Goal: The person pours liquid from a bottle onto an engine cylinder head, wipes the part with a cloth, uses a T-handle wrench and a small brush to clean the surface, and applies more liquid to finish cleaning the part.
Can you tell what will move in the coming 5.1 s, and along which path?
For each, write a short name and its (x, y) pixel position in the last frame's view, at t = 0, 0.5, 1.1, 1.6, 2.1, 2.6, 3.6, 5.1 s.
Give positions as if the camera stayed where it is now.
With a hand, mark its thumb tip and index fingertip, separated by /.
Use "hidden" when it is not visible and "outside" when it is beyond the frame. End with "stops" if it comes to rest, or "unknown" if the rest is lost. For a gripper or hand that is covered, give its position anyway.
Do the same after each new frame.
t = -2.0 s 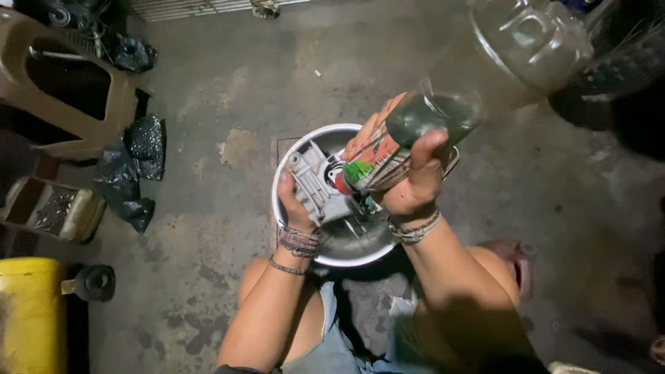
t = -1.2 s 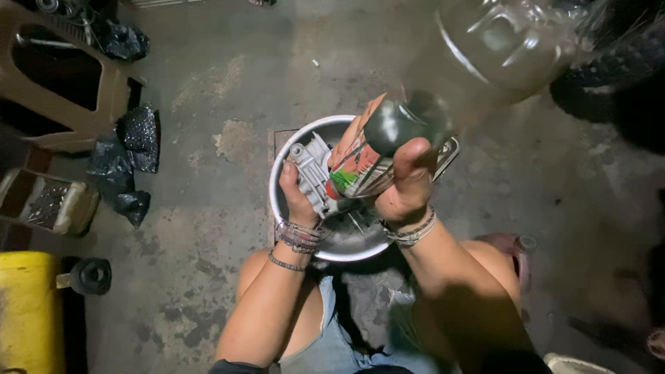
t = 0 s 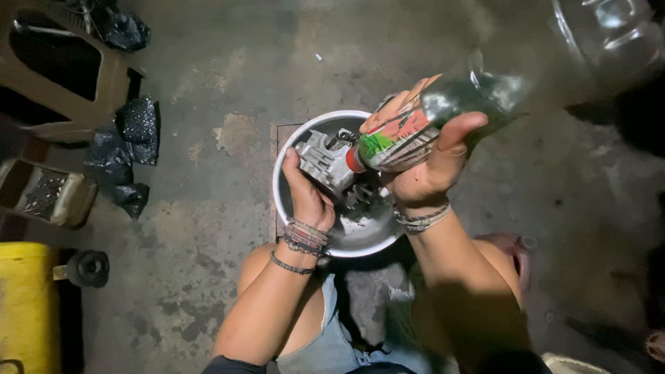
clear plastic bottle with red cap: (483, 93) (476, 98) (505, 89) (512, 86) (455, 87) (484, 68) (479, 74) (510, 83)
grey metal engine cylinder head: (331, 166) (332, 167) (350, 188) (352, 187) (340, 180) (343, 179) (345, 180) (361, 197)
left hand: (290, 149)/(323, 133) (293, 150)/(319, 134) (336, 183)/(331, 166) (361, 203)/(335, 171) (364, 201)/(324, 166) (367, 211)/(325, 175) (370, 208)/(327, 177) (383, 244)/(347, 190)
right hand: (476, 121)/(404, 95) (465, 141)/(404, 117) (494, 138)/(424, 112) (508, 132)/(437, 106) (448, 142)/(394, 113) (485, 97)/(415, 95) (482, 101)/(412, 80) (513, 118)/(444, 88)

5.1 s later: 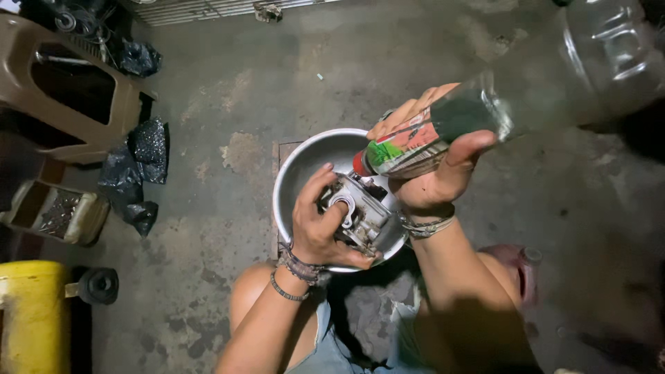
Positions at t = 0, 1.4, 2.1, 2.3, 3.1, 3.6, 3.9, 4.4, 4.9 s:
clear plastic bottle with red cap: (483, 107) (465, 114) (443, 130) (463, 114) (451, 115) (466, 98) (472, 104) (456, 113) (472, 124)
grey metal engine cylinder head: (356, 213) (367, 223) (366, 224) (363, 225) (359, 218) (348, 192) (326, 178) (323, 179) (375, 206)
left hand: (378, 259)/(343, 207) (384, 273)/(356, 221) (383, 270)/(355, 216) (385, 271)/(355, 216) (383, 257)/(349, 214) (376, 218)/(332, 190) (356, 195)/(309, 176) (354, 197)/(307, 177) (395, 238)/(362, 197)
right hand: (486, 139)/(425, 112) (460, 162)/(406, 131) (430, 183)/(394, 137) (463, 159)/(406, 128) (455, 153)/(401, 124) (472, 126)/(397, 130) (470, 94)/(451, 93) (468, 100)/(427, 97) (486, 113)/(441, 107)

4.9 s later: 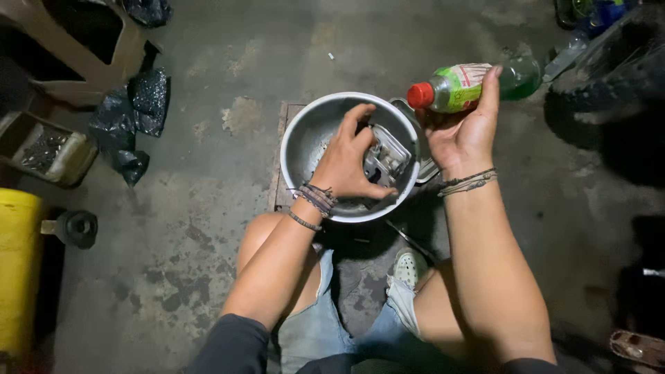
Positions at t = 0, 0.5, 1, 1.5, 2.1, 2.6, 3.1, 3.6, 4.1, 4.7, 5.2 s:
clear plastic bottle with red cap: (484, 83) (486, 76) (479, 69) (484, 68) (486, 67) (434, 79) (444, 77) (436, 79) (427, 77) (439, 76) (425, 99)
grey metal engine cylinder head: (381, 158) (382, 151) (360, 155) (357, 139) (358, 156) (354, 155) stops
left hand: (395, 191)/(370, 147) (381, 186)/(371, 142) (351, 193)/(356, 143) (360, 172)/(340, 128) (354, 194)/(352, 146) (347, 194)/(352, 146) (351, 190)/(346, 144) (352, 189)/(349, 144) (349, 187)/(346, 142) (352, 188)/(344, 144) (354, 180)/(342, 145)
right hand: (500, 69)/(457, 68) (497, 63)/(456, 62) (448, 71)/(444, 77) (481, 52)/(455, 63) (473, 64)/(465, 64) (400, 97)/(405, 92) (412, 111)/(418, 93) (407, 115)/(419, 97) (396, 113)/(404, 92) (405, 105)/(416, 89) (402, 131)/(418, 112)

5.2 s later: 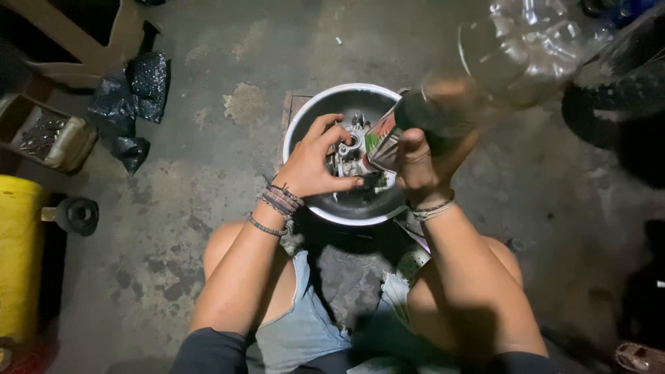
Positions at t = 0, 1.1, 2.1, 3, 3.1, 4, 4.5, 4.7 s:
clear plastic bottle with red cap: (442, 101) (434, 111) (471, 79) (460, 20) (455, 15) (402, 12) (399, 23) (400, 21)
grey metal engine cylinder head: (356, 154) (348, 159) (350, 157) (347, 157) stops
left hand: (360, 183)/(348, 145) (350, 146)/(344, 148) (344, 146)/(337, 146) (343, 146)/(336, 123) (345, 146)/(340, 120) (344, 143)/(340, 111) (341, 144)/(343, 115) (343, 144)/(340, 129)
right hand: (414, 135)/(433, 115) (454, 122)/(437, 107) (431, 102)/(454, 88) (432, 40)/(440, 19) (424, 39)/(432, 18) (370, 30)/(382, 7) (367, 50)/(380, 35) (370, 34)/(382, 14)

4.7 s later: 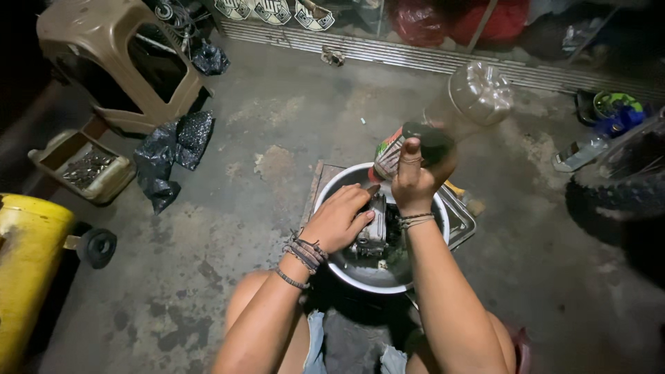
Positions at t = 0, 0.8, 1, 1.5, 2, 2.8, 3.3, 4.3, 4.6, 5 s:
clear plastic bottle with red cap: (436, 130) (455, 120) (457, 128) (469, 133) (466, 134) (469, 146) (476, 151) (471, 156) (472, 159) (484, 162)
left hand: (373, 215)/(371, 202) (374, 217)/(375, 187) (374, 216)/(374, 184) (370, 214)/(372, 187) (363, 207)/(371, 184) (382, 250)/(375, 186) stops
right hand: (412, 136)/(421, 122) (422, 118)/(428, 128) (440, 130)/(436, 124) (457, 137)/(458, 125) (453, 142)/(459, 132) (446, 164)/(458, 149) (460, 167)/(463, 150) (454, 169)/(456, 158) (453, 171)/(458, 158) (473, 167)/(490, 151)

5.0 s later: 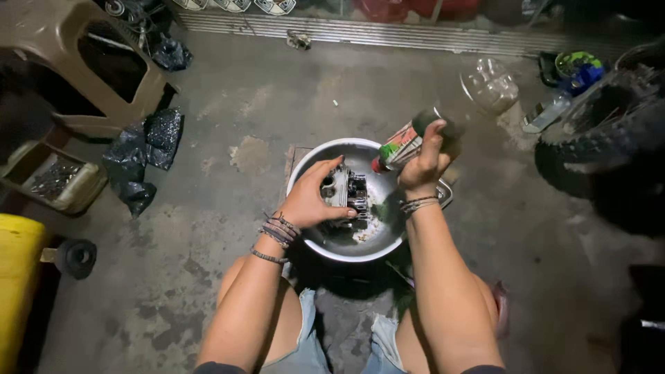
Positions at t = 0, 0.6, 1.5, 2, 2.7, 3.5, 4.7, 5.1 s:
clear plastic bottle with red cap: (442, 123) (435, 121) (401, 134) (393, 145) (431, 134) (449, 134) (451, 132) (458, 130)
grey metal engine cylinder head: (344, 195) (337, 198) (343, 194) (342, 198) (353, 201) (357, 201) (349, 183) (351, 189)
left hand: (353, 217)/(343, 160) (336, 211)/(329, 159) (336, 205)/(331, 161) (330, 196)/(337, 163) (338, 201)/(357, 173) (345, 193)/(355, 179) (326, 178)/(335, 155) (334, 185)/(350, 161)
right hand: (432, 128)/(446, 111) (424, 122)/(423, 117) (394, 161)/(389, 146) (383, 162)/(390, 142) (433, 157)/(413, 137) (431, 150)/(441, 130) (447, 141)/(454, 131) (442, 145)/(459, 133)

